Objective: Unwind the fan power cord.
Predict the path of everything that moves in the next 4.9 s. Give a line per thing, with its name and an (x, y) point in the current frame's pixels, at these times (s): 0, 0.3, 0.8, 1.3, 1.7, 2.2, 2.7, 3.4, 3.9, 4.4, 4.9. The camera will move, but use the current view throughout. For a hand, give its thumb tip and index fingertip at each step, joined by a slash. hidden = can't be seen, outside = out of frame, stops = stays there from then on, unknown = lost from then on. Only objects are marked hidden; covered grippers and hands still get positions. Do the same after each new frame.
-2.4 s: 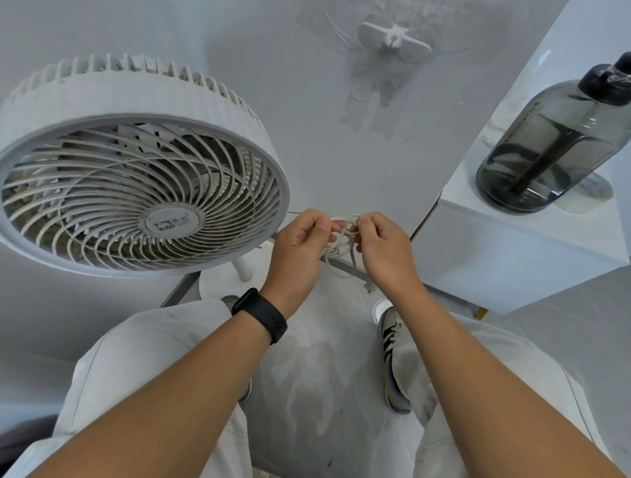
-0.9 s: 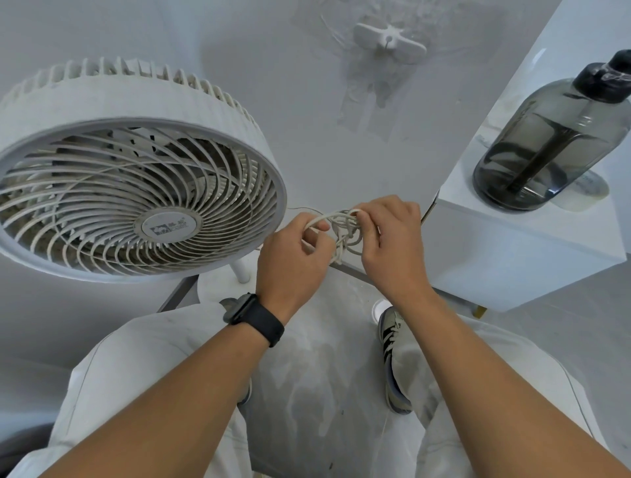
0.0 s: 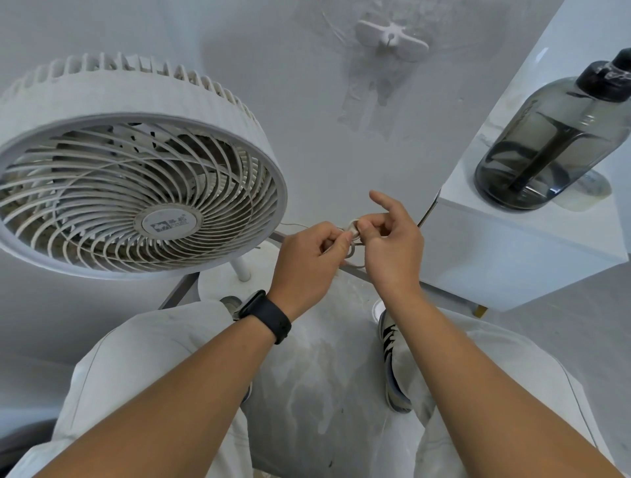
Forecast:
white knotted power cord with plug: (352, 239) (352, 243) (352, 252) (349, 254) (349, 252) (339, 221) (347, 253) (348, 250) (346, 243) (342, 241) (339, 240)
left hand: (346, 232)/(346, 251) (347, 239)/(344, 259) (341, 238)/(337, 263) (337, 236)/(338, 260) (325, 214)/(324, 239) (327, 224)/(341, 238) (347, 245)/(351, 255) (347, 271)/(350, 250) (343, 243)/(335, 233) (332, 224)/(337, 227) (328, 225)/(334, 227)
right hand: (366, 224)/(372, 193) (362, 234)/(372, 207) (360, 238)/(374, 218) (366, 252)/(365, 229) (379, 245)/(374, 235) (366, 228)/(357, 220) (422, 193)/(408, 189) (390, 196)/(382, 196) (377, 209)/(370, 198) (352, 225)/(356, 230) (351, 223)/(353, 227)

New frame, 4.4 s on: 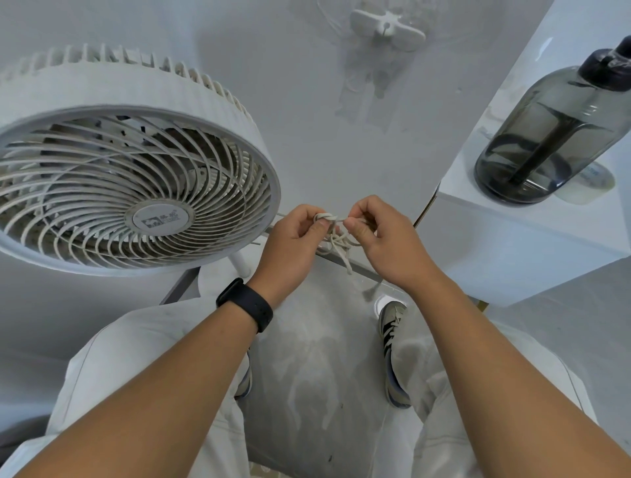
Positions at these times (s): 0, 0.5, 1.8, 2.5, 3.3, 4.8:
white knotted power cord with plug: (337, 236) (335, 234) (336, 231) (340, 215) (332, 214) (325, 205)
left hand: (327, 218)/(332, 221) (323, 220)/(329, 222) (320, 236)/(336, 225) (338, 217)/(338, 229) (333, 218)/(344, 227) (333, 218)/(337, 240)
right hand: (348, 219)/(352, 224) (347, 217)/(348, 221) (339, 221)/(348, 235) (345, 210)/(337, 220) (343, 215)/(336, 221) (340, 214)/(337, 227)

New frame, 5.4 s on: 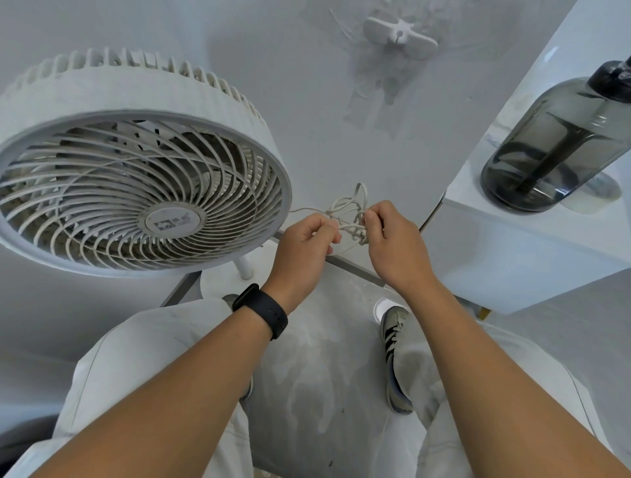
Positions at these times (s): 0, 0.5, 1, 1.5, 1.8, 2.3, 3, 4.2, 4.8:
white knotted power cord with plug: (352, 218) (342, 211) (352, 217) (354, 220) (353, 220) (356, 225) (357, 224) (338, 261) (357, 246)
left hand: (334, 225)/(338, 244) (333, 231)/(346, 244) (331, 229)/(342, 241) (332, 227)/(348, 242) (327, 220)/(351, 230) (327, 225)/(348, 237) (325, 228)/(344, 241) (324, 222)/(336, 236) (350, 233)/(355, 253)
right hand: (369, 210)/(366, 225) (362, 219)/(356, 220) (375, 220)/(371, 224) (372, 237)/(365, 228) (370, 242)/(372, 223) (369, 245)/(372, 232) (375, 255)/(375, 231) (379, 198)/(373, 191) (351, 216)/(343, 218)

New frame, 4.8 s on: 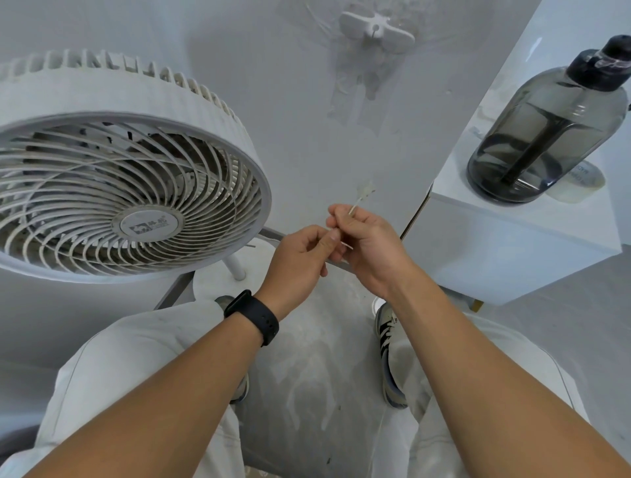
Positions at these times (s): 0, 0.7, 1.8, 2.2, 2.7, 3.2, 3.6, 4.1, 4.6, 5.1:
white knotted power cord with plug: (341, 242) (334, 237) (322, 247) (320, 243) (316, 229) (329, 235) (319, 245) (320, 255) (325, 250) (319, 255)
left hand: (334, 230)/(340, 250) (336, 249)/(343, 248) (314, 224)/(316, 216) (313, 219)/(309, 212) (321, 236)/(315, 216) (313, 234)/(334, 224) (311, 239)/(312, 239) (299, 222)/(301, 231) (317, 224)/(317, 237) (305, 213)/(317, 238)
right hand: (335, 213)/(326, 215) (342, 219)/(336, 218) (329, 234)/(331, 236) (325, 225)/(332, 228) (334, 217)/(324, 224) (346, 222)/(334, 202) (326, 240)/(313, 210) (329, 225)/(322, 203) (332, 217)/(326, 230) (325, 216)/(318, 230)

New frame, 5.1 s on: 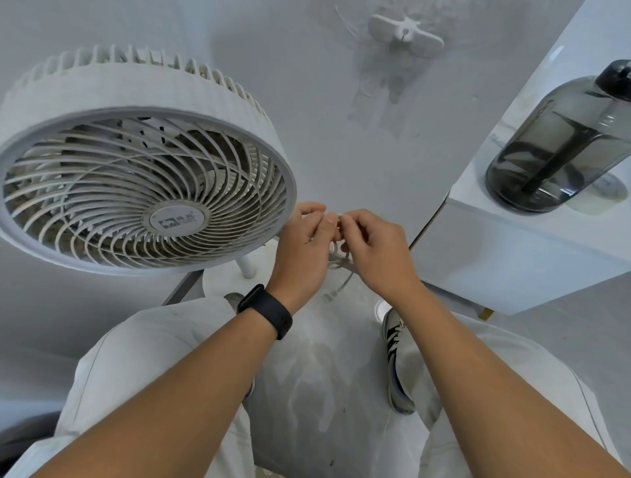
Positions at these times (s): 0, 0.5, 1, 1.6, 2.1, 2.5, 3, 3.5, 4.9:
white knotted power cord with plug: (338, 256) (346, 244) (344, 246) (342, 243) (346, 218) (348, 223) (346, 225) (341, 214) (344, 236)
left hand: (327, 214)/(337, 239) (342, 230)/(351, 245) (331, 217)/(338, 241) (337, 222)/(349, 247) (349, 235)/(353, 248) (346, 234)/(353, 253) (332, 223)/(347, 240) (330, 220)/(342, 236) (344, 245)/(338, 225)
right hand: (346, 218)/(338, 232) (355, 218)/(349, 231) (353, 213)/(341, 225) (347, 223)/(340, 236) (376, 212)/(364, 211) (372, 221)/(363, 225) (369, 230)/(362, 230) (366, 218)/(362, 219) (376, 207)/(367, 205)

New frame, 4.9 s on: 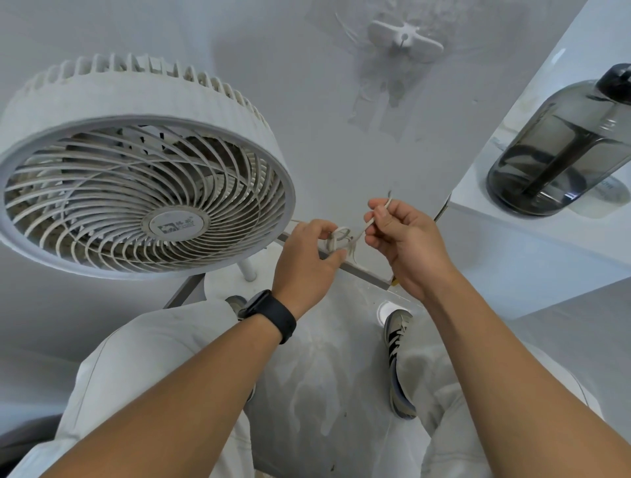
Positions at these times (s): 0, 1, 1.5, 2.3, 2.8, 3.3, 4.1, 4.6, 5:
white knotted power cord with plug: (344, 240) (348, 246) (345, 237) (348, 236) (345, 245) (353, 242) (346, 235) (355, 229) (365, 226)
left hand: (344, 249)/(338, 229) (345, 247)/(338, 242) (337, 227)/(323, 227) (341, 229)/(343, 218) (347, 229)/(340, 229) (337, 230)/(342, 233) (347, 229)/(345, 245) (333, 226)/(343, 239) (338, 226)/(348, 240)
right hand: (375, 211)/(367, 209) (388, 210)/(388, 201) (365, 221)/(365, 223) (367, 220)/(357, 225) (344, 229)/(336, 233) (364, 215)/(350, 232) (345, 220)/(337, 236) (366, 207)/(353, 224) (384, 208)/(368, 217)

